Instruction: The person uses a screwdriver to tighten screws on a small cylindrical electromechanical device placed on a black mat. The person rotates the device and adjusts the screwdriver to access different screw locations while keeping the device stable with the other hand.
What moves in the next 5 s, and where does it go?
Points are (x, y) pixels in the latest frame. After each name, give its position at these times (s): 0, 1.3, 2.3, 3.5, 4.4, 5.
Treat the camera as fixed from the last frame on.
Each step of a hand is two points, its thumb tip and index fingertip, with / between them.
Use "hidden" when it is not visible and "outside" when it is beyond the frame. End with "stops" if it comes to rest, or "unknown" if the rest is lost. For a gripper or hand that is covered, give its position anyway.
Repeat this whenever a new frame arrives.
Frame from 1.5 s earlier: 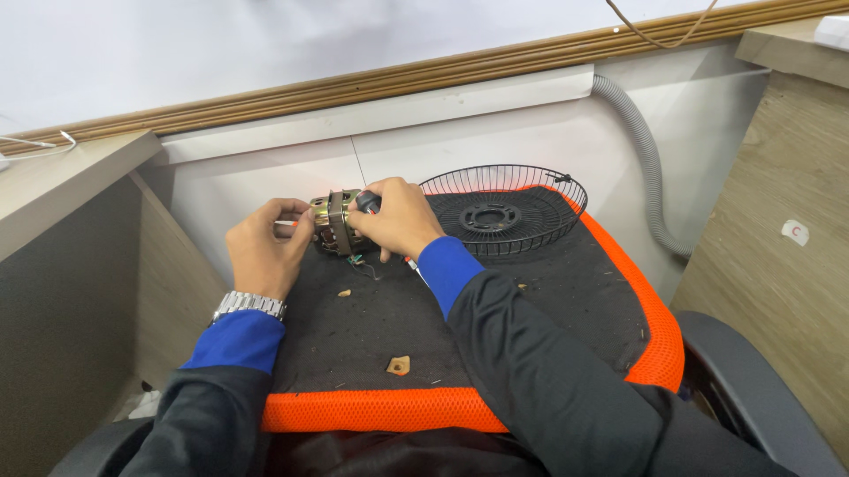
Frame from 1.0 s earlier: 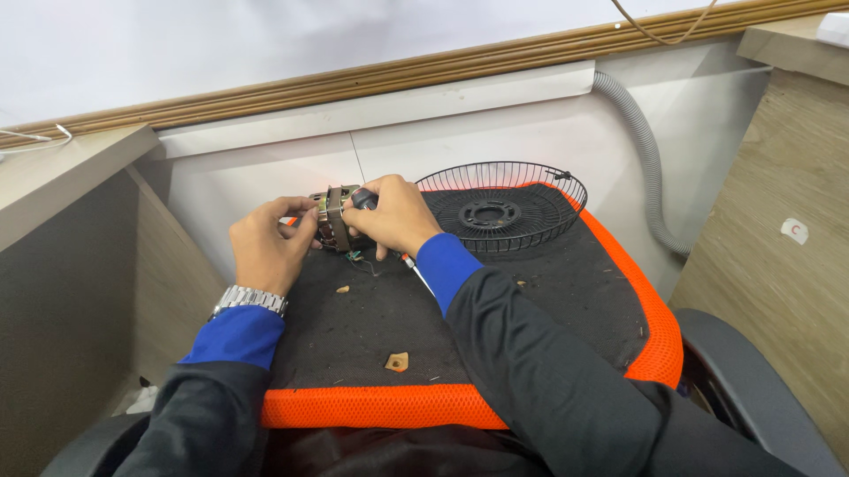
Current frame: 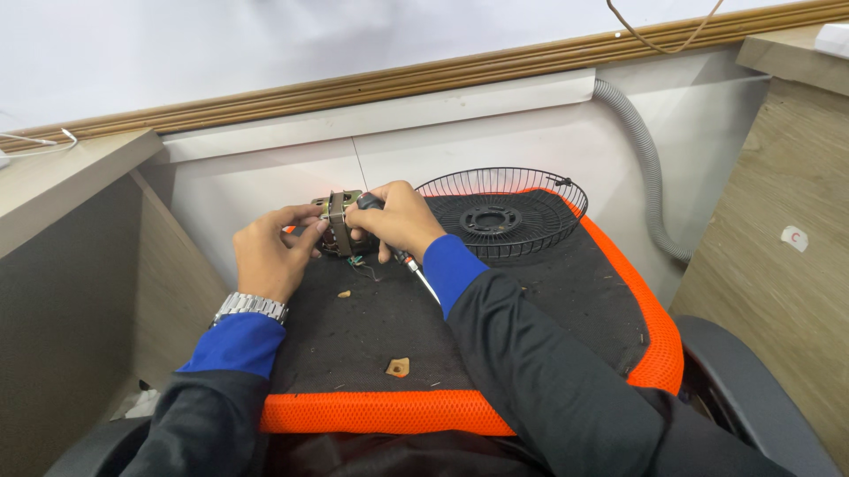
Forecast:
left hand: (322, 225)/(317, 210) (319, 219)/(316, 218) (314, 215)/(308, 216) (331, 230)/(311, 219) (378, 219)/(303, 213) (370, 220)/(310, 210)

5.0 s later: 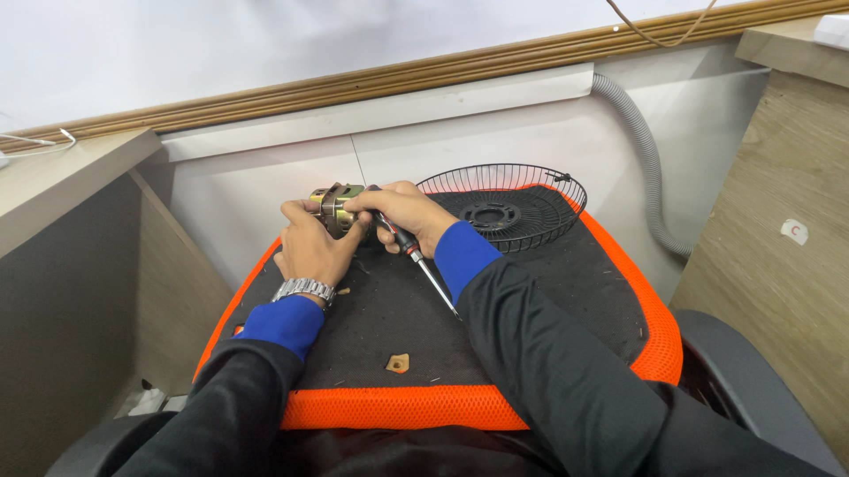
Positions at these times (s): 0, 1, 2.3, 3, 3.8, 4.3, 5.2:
black and red screwdriver: (409, 245) (378, 206) (396, 163) (385, 155) (380, 155) (383, 162) (388, 166)
left hand: (370, 218)/(310, 209) (354, 220)/(302, 210) (347, 210)/(295, 206) (344, 206)/(294, 203) (347, 206)/(292, 201) stops
right hand: (351, 202)/(364, 216) (375, 181)/(377, 126) (411, 148)/(456, 114) (402, 141)/(434, 107) (402, 139)/(427, 103) (397, 142)/(425, 123) (412, 154)/(430, 140)

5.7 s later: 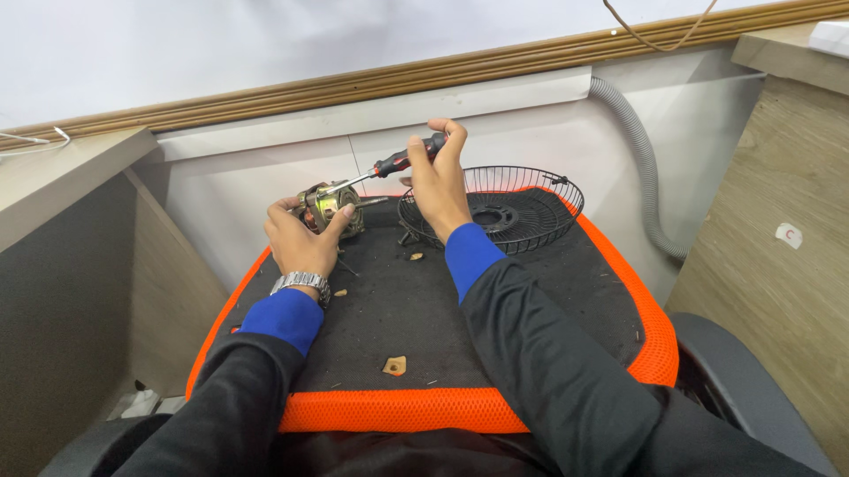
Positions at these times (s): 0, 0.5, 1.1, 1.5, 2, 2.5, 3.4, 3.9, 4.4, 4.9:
black and red screwdriver: (386, 167) (382, 165) (388, 167) (391, 166) (407, 170) stops
left hand: (349, 209)/(290, 204) (349, 210)/(290, 203) (348, 212)/(291, 203) (355, 222)/(300, 206) (336, 233)/(312, 207) (319, 220)/(309, 205) (320, 231)/(312, 213) stops
right hand: (414, 141)/(433, 123) (415, 132)/(432, 103) (409, 147)/(430, 125) (417, 144)/(436, 121) (434, 145)/(453, 129) (434, 147)/(454, 133) (431, 146)/(456, 123) (427, 143)/(450, 132) (431, 146)/(453, 131) (436, 144)/(457, 122)

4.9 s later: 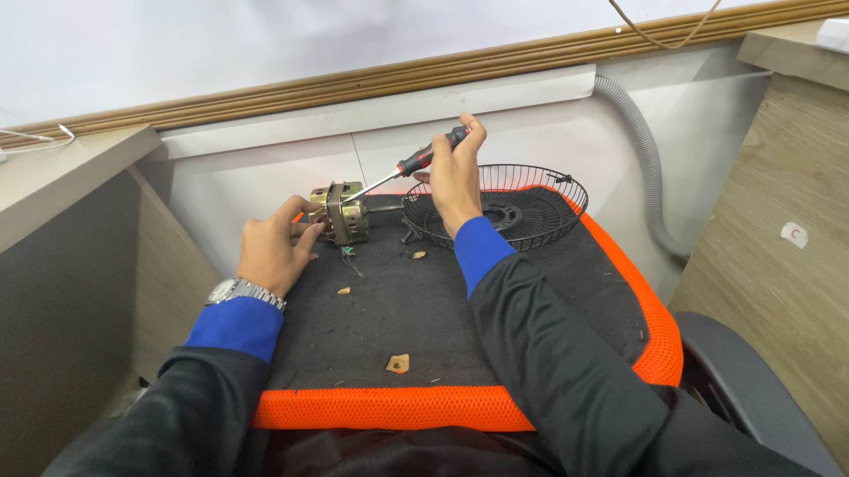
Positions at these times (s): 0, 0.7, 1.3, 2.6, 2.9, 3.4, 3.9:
left hand: (320, 226)/(314, 212) (322, 224)/(316, 210) (322, 226)/(319, 210) (318, 222)/(317, 205) (318, 222)/(317, 203) (319, 225)/(318, 206) (321, 226)/(313, 194)

